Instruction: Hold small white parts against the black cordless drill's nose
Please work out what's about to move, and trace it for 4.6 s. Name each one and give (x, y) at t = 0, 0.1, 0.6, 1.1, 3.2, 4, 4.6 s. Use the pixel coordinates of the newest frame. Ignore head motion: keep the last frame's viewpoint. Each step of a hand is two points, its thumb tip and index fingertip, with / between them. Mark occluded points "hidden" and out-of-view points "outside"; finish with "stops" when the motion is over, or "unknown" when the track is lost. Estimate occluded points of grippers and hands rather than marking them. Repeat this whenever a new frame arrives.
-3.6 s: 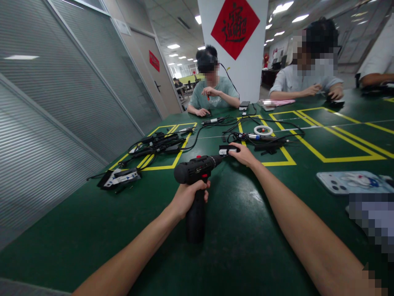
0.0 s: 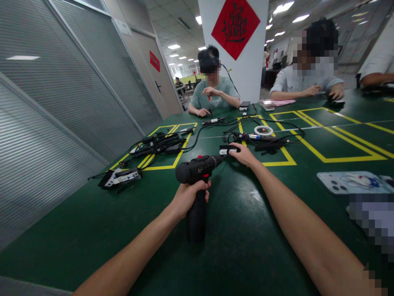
right hand: (231, 152)/(229, 145) (231, 152)/(229, 145) (231, 152)/(229, 145) (229, 153)/(229, 145) (233, 150)/(229, 145) (231, 151)/(227, 146) (218, 149)/(214, 140)

